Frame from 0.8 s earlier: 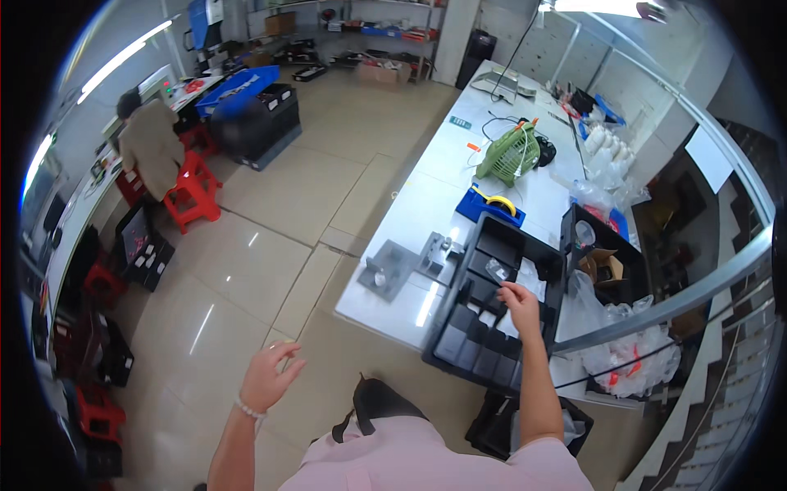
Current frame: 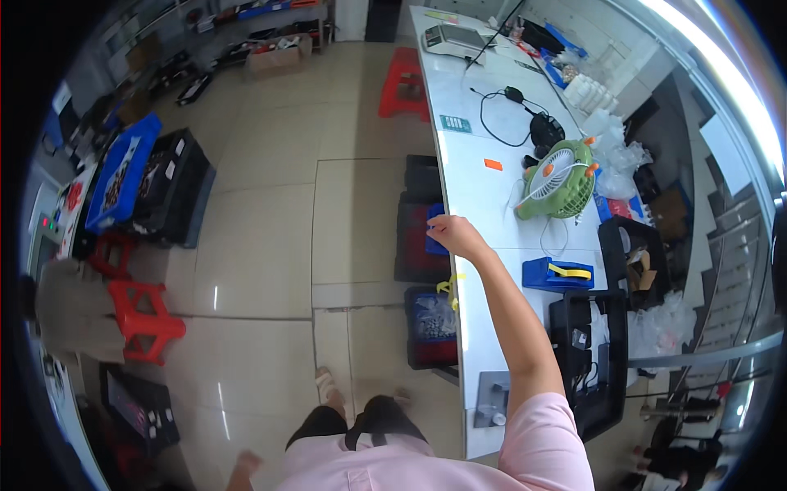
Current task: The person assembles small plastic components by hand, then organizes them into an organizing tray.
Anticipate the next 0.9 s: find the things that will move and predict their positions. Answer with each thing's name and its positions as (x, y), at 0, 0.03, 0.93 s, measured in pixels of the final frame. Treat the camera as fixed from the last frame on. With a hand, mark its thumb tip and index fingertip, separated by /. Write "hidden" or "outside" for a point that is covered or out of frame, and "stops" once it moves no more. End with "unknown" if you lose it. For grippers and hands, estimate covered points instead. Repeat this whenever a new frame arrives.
left hand: (261, 450)/(254, 446) (256, 439)/(249, 436) (285, 231)/(282, 227)
right hand: (432, 236)/(432, 228) (434, 232)/(434, 224) (514, 166)/(518, 170)

